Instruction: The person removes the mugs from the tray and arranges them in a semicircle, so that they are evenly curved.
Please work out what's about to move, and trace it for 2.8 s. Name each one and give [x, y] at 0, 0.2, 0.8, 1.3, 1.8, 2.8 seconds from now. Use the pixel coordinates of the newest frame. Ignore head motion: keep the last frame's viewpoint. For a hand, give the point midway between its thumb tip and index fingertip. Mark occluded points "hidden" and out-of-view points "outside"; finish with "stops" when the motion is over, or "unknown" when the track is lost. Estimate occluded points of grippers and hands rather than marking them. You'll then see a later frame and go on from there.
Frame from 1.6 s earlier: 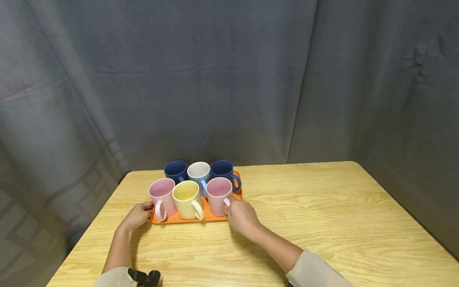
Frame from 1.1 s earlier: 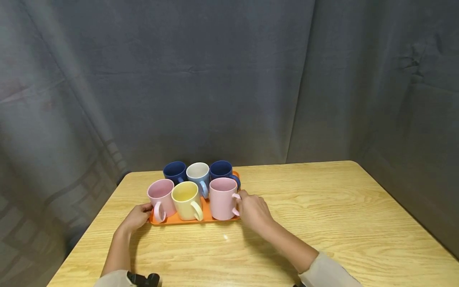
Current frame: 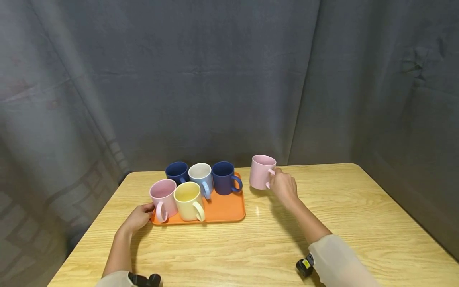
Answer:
pink mug: [263, 172] [261, 174] [259, 176] [257, 179] stops
right hand: [276, 175] [274, 176] [269, 180] [264, 189] [256, 164] [236, 181]

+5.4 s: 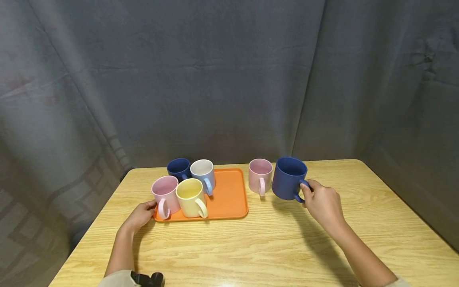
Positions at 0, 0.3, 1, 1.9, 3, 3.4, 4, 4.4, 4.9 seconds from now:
dark blue mug: [289, 178] [287, 185] [283, 192] [278, 190] stops
yellow mug: [190, 198] [190, 198] [190, 198] [190, 198] [190, 198] [192, 197] [200, 198] [221, 205] [267, 196]
right hand: [307, 187] [304, 195] [299, 199] [276, 192] [201, 201] [205, 197] [214, 197] [237, 204] [290, 199]

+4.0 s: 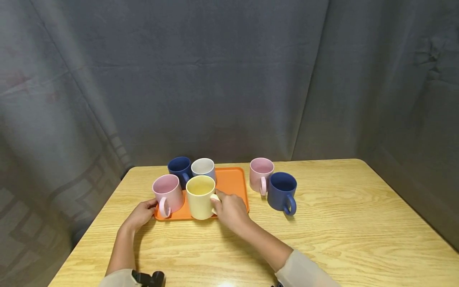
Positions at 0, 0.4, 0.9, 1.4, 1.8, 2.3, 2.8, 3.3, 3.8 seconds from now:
yellow mug: [201, 197] [222, 204] [269, 195] [318, 182] [328, 185] [316, 199] [311, 203] stops
right hand: [215, 196] [239, 203] [292, 198] [345, 189] [353, 191] [337, 200] [330, 210] [330, 183] [243, 160]

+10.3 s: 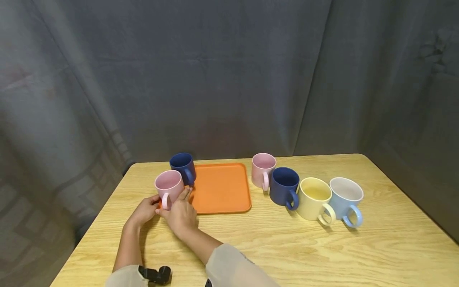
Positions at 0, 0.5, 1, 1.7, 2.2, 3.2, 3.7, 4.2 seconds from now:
pink mug: [169, 188] [174, 186] [181, 191] [235, 219] [332, 190] [366, 171] [362, 182] [366, 185]
right hand: [174, 199] [183, 193] [193, 192] [258, 211] [367, 190] [397, 176] [390, 193] unknown

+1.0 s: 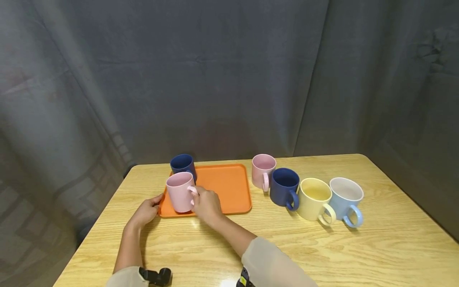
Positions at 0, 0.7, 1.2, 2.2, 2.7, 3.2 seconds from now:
pink mug: [181, 192] [236, 220] [332, 190] [366, 171] [362, 182] [366, 185]
right hand: [193, 193] [258, 212] [367, 189] [397, 175] [390, 192] unknown

